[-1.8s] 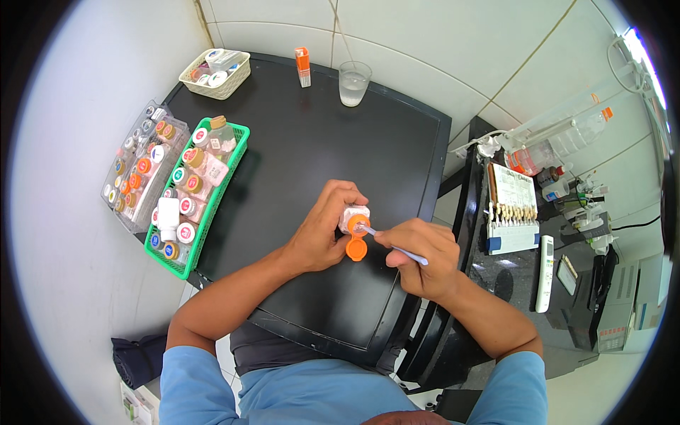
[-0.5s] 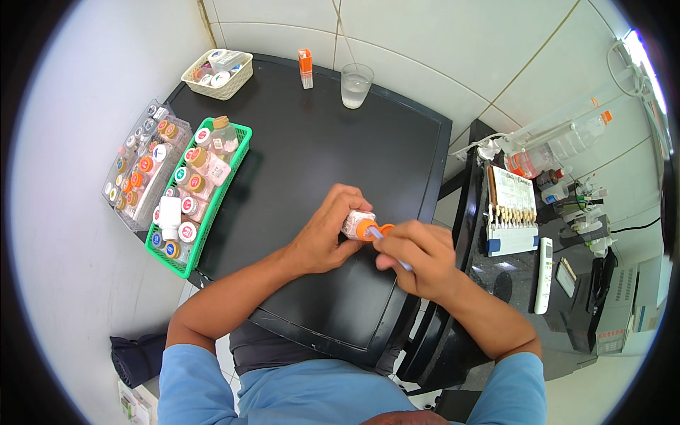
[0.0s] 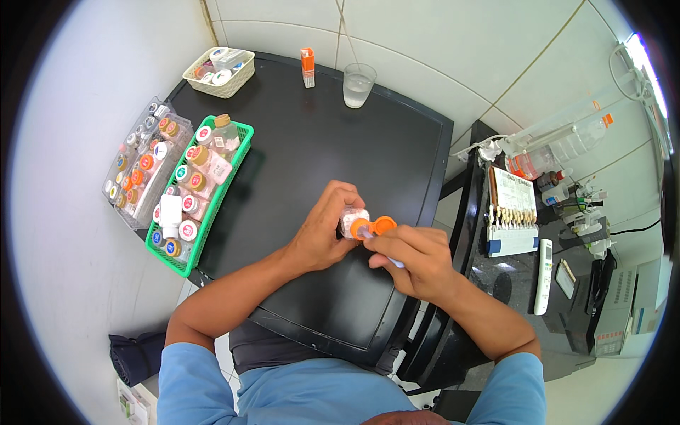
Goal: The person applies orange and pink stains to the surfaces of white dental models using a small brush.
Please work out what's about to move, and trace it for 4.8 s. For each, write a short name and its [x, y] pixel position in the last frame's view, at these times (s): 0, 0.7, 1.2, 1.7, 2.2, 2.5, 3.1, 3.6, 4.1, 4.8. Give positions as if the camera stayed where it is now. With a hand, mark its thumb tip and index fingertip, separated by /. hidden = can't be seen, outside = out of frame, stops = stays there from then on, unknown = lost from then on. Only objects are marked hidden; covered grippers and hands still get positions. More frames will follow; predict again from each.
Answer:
lavender plastic spatula: [382, 248] [392, 234] [400, 226] [391, 233] [397, 224] [394, 226] [391, 228] [396, 224] [392, 229] [392, 230]
left hand: [363, 233]/[363, 205] [371, 235]/[363, 205] [363, 234]/[372, 196] [363, 240]/[379, 203] [364, 235]/[370, 204] [365, 235]/[366, 205] [365, 235]/[365, 207] [367, 234]/[366, 208] [367, 238]/[368, 211] [367, 246]/[379, 213]
right hand: [369, 263]/[373, 245] [376, 243]/[385, 225] [389, 233]/[397, 219] [380, 237]/[380, 227] [390, 230]/[388, 220] [388, 232]/[386, 224] [388, 234]/[387, 222] [399, 230]/[395, 219] [385, 240]/[385, 219] [385, 233]/[382, 225]

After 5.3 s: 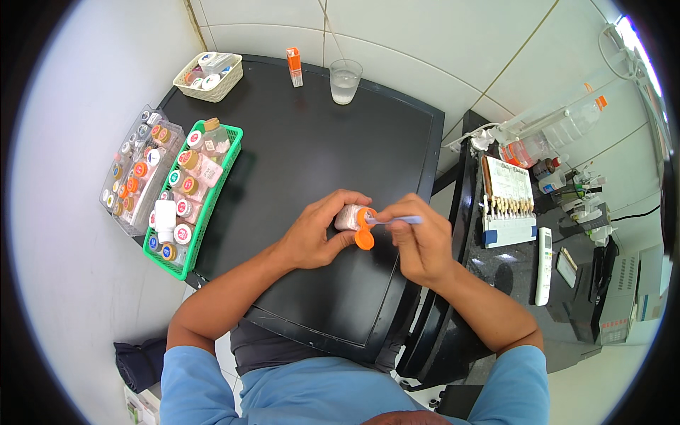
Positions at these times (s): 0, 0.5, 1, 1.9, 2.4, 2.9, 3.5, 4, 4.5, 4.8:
left hand: [360, 236]/[365, 199] [362, 237]/[349, 200] [356, 229]/[357, 187] [353, 234]/[360, 204] [364, 234]/[349, 199] [358, 230]/[358, 192] [360, 231]/[351, 192] [355, 235]/[362, 197] [363, 238]/[357, 202] [364, 235]/[348, 200]

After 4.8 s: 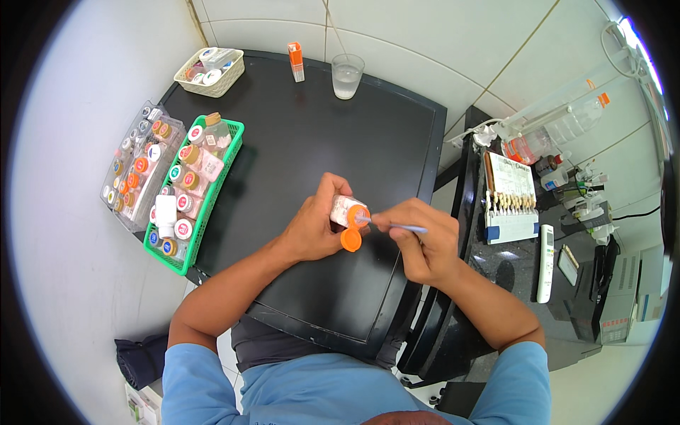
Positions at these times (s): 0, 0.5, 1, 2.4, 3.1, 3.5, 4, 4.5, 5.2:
lavender plastic spatula: [392, 224] [386, 219] [394, 218] [384, 212] [377, 210] [376, 211] [379, 215] [387, 233] [385, 237]
left hand: [368, 230]/[352, 195] [358, 228]/[362, 191] [366, 231]/[359, 197] [370, 228]/[364, 197] [366, 226]/[362, 190] [363, 221]/[368, 190] [366, 223]/[366, 190] [370, 238]/[357, 199] [363, 230]/[363, 197]
right hand: [384, 222]/[374, 217] [383, 221]/[376, 214] [383, 218]/[376, 211] [376, 217]/[371, 212] [371, 215]/[368, 209] [369, 217]/[366, 210] [372, 222]/[370, 212] [380, 236]/[375, 223] [381, 241]/[370, 223]

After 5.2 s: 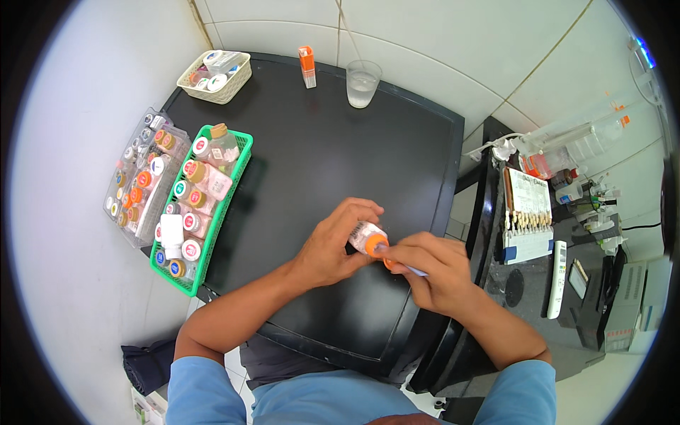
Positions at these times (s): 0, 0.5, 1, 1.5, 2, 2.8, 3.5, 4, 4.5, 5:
lavender plastic spatula: [404, 263] [407, 257] [406, 262] [407, 266] [409, 259] [407, 256] [405, 261] [421, 239] [416, 244] [415, 247]
right hand: [398, 266]/[389, 250] [395, 264]/[395, 252] [395, 264]/[388, 252] [397, 264]/[388, 255] [394, 261]/[388, 250] [398, 259]/[388, 247] [395, 261]/[387, 249] [407, 246]/[411, 227] [404, 252]/[408, 231] [402, 258]/[404, 234]

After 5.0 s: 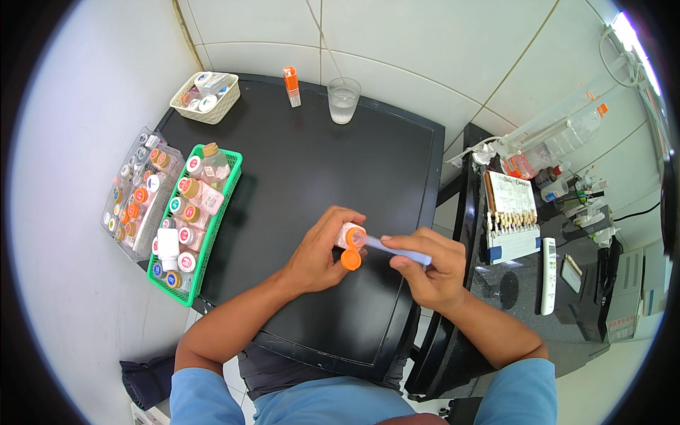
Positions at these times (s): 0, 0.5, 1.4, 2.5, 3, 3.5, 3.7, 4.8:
small powder bottle with orange flip cap: [352, 237] [351, 237] [336, 247] [166, 211] stops
lavender plastic spatula: [396, 251] [397, 251] [422, 201] [410, 208] [405, 211] [403, 213] [405, 211] [418, 223]
pink powder bottle with tan flip cap: [203, 195] [203, 195] [203, 195] [203, 195] [205, 196] [260, 202] [328, 209] [343, 230]
left hand: [364, 252]/[363, 219] [361, 255]/[360, 222] [368, 251]/[357, 235] [192, 206]/[166, 197] [206, 192]/[184, 181] [261, 200]/[257, 182] [321, 204]/[321, 181] [340, 216]/[359, 211]
right hand: [385, 262]/[385, 239] [386, 261]/[384, 238] [457, 187]/[433, 184] [441, 189]/[420, 190] [435, 191]/[412, 194] [430, 194]/[405, 196] [434, 192]/[409, 192] [398, 225]/[391, 219]

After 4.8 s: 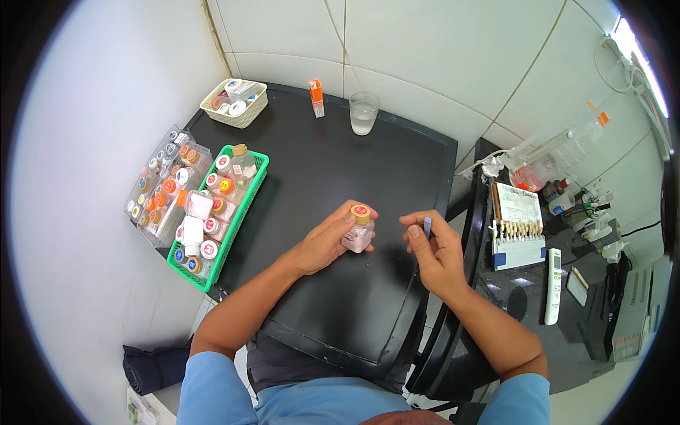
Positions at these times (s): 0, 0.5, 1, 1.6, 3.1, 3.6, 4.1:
lavender plastic spatula: [427, 226] [401, 250] [438, 220] [420, 252] [415, 241] [420, 236] [425, 228]
pink powder bottle with tan flip cap: [358, 229] [362, 246] [373, 243] [367, 229] [377, 238] [377, 234] [381, 232]
left hand: [356, 216]/[374, 214] [373, 239]/[374, 248] [375, 265]/[386, 231] [371, 245]/[378, 212] [385, 267]/[381, 222] [385, 256]/[379, 219] [384, 255]/[388, 218]
right hand: [409, 227]/[402, 222] [380, 261]/[384, 235] [417, 224]/[415, 208] [417, 259]/[418, 248] [412, 241]/[405, 238] [419, 232]/[409, 231] [432, 226]/[418, 223]

